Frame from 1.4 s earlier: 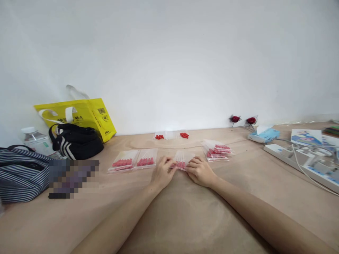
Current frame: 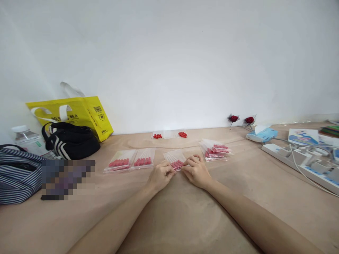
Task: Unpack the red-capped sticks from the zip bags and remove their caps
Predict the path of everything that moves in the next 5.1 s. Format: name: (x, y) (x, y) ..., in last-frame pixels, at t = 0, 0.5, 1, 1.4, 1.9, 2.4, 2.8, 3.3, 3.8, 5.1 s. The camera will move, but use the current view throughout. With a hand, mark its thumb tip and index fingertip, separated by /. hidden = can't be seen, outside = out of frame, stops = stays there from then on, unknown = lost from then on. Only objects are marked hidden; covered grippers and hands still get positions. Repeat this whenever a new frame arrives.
clear zip bag: (175, 159) (173, 159) (174, 159) (173, 159) (172, 159) (174, 158) (172, 158) (171, 158) (171, 160) (172, 170)
left hand: (175, 171)/(176, 175) (176, 170)/(178, 172) (177, 169)/(178, 172) (177, 168)/(176, 171) (174, 165)/(173, 169) (176, 170)/(178, 170) (175, 167)/(175, 171) (173, 167)/(174, 171) (170, 163)/(171, 166) (168, 177)/(170, 168)
right hand: (183, 170)/(180, 171) (182, 170)/(181, 171) (181, 169)/(177, 170) (180, 168)/(180, 169) (180, 167)/(177, 167) (181, 167)/(179, 171) (179, 168)/(176, 172) (177, 170)/(176, 174) (175, 175)/(175, 178) (182, 179)/(179, 169)

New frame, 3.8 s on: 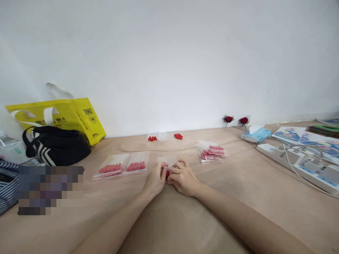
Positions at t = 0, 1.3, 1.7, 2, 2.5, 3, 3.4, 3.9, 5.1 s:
clear zip bag: (166, 164) (167, 175) (166, 177) (165, 175) (168, 176) (168, 174) (166, 175) (166, 173) (169, 170)
bunch of red-capped sticks: hidden hidden hidden (173, 174) (178, 169) (198, 157) (189, 157) (188, 158) (186, 158)
bunch of red-capped sticks: hidden hidden hidden hidden hidden (169, 171) (169, 172) (169, 172) (185, 164)
left hand: (165, 167)/(166, 170) (163, 183)/(165, 172) (163, 182)/(165, 173) (162, 181)/(164, 173) (162, 181)/(164, 174) stops
right hand: (170, 180)/(170, 183) (177, 184)/(174, 173) (177, 186)/(176, 174) (174, 181)/(172, 174) (183, 171)/(185, 167) (199, 153)/(203, 155) (190, 158)/(189, 159) (192, 156)/(193, 154) (190, 164)/(188, 164)

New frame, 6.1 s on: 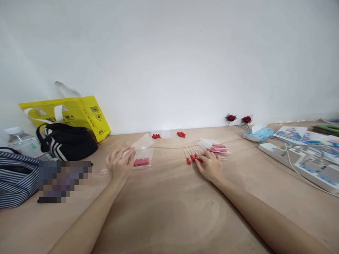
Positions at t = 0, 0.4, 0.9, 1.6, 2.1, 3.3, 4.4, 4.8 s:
clear zip bag: (140, 145) (132, 153) stops
clear zip bag: (142, 159) (144, 160) (157, 160) (169, 160) (170, 160) (169, 162) (169, 169) (170, 170)
left hand: (132, 153)/(134, 150) (142, 168)/(141, 163) (157, 170)/(158, 171) (170, 170)/(173, 172) (171, 171)/(172, 173) (165, 164)/(165, 167) (168, 175)/(169, 168) (169, 175)/(171, 168)
right hand: (198, 160)/(196, 159) (197, 162)/(195, 161) (194, 165)/(192, 165) (180, 167)/(179, 168) (179, 171)/(176, 171) (178, 174)/(176, 175) (176, 180)/(176, 171) (180, 176)/(181, 171)

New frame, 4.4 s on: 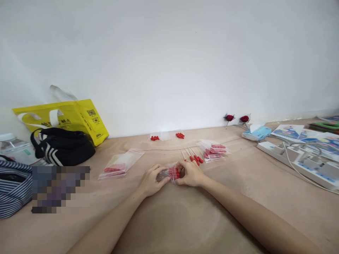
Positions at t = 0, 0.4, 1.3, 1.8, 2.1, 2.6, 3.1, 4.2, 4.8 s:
bunch of red-capped sticks: hidden (179, 172) (192, 168) (200, 154) (190, 156) stops
bunch of red-capped sticks: hidden hidden (169, 166) (169, 166) (169, 166) (169, 166) (171, 171) (178, 175) (184, 176)
right hand: (176, 182)/(176, 173) (180, 178)/(180, 173) (193, 171)/(192, 170) (198, 155)/(196, 154) (189, 157)/(186, 157) (189, 157)/(191, 158) (178, 172)/(178, 171) (178, 176)/(181, 174) (185, 179)/(184, 178)

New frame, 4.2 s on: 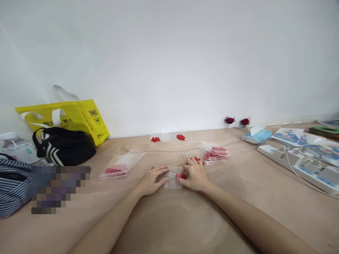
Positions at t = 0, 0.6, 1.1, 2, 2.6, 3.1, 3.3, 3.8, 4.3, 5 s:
clear zip bag: (171, 177) (171, 177) (170, 177) (163, 178) (133, 157) (140, 158) stops
clear zip bag: (114, 169) (114, 169) (114, 169) (114, 169) (114, 169) (113, 171) (103, 162) (162, 169) (170, 167) (170, 167)
bunch of red-capped sticks: (180, 176) (185, 178) (208, 153) (201, 161) (200, 161) hidden hidden hidden (204, 162) (204, 162)
left hand: (167, 179)/(171, 170) (167, 179)/(170, 170) (165, 176)/(172, 169) (158, 176)/(151, 165) (124, 151)/(116, 147) (113, 162)/(110, 165) (99, 157)/(96, 159) (153, 165)/(153, 158) (170, 181)/(171, 177) (170, 176)/(172, 179)
right hand: (179, 178)/(182, 176) (186, 180)/(185, 180) (206, 152)/(207, 154) (197, 162)/(201, 163) (197, 164)/(198, 161) (197, 166)/(196, 164) (197, 166)/(196, 166) (193, 171)/(192, 172) (184, 178)/(182, 173) (181, 175)/(178, 174)

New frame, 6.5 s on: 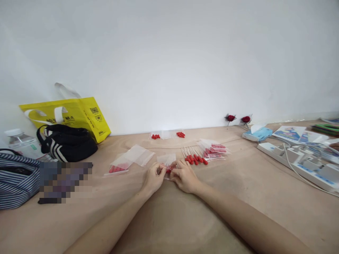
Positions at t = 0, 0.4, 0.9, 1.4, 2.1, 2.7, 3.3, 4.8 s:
clear zip bag: (168, 165) (171, 167) (171, 172) (171, 176) (171, 176) (168, 177) stops
pair of red-capped sticks: hidden hidden hidden hidden hidden (182, 163) (180, 151) (172, 158)
left hand: (165, 167)/(166, 172) (166, 169)/(169, 165) (169, 177)/(172, 173) (170, 181)/(171, 170) (168, 181)/(168, 170) (164, 181)/(163, 170) (163, 182)/(163, 172) (167, 182)/(167, 175)
right hand: (173, 178)/(172, 179) (181, 173)/(183, 177) (182, 175)/(179, 168) (174, 178)/(173, 175) (178, 173)/(177, 172) (183, 161)/(181, 159) (180, 154)/(177, 153) (177, 187)/(172, 178)

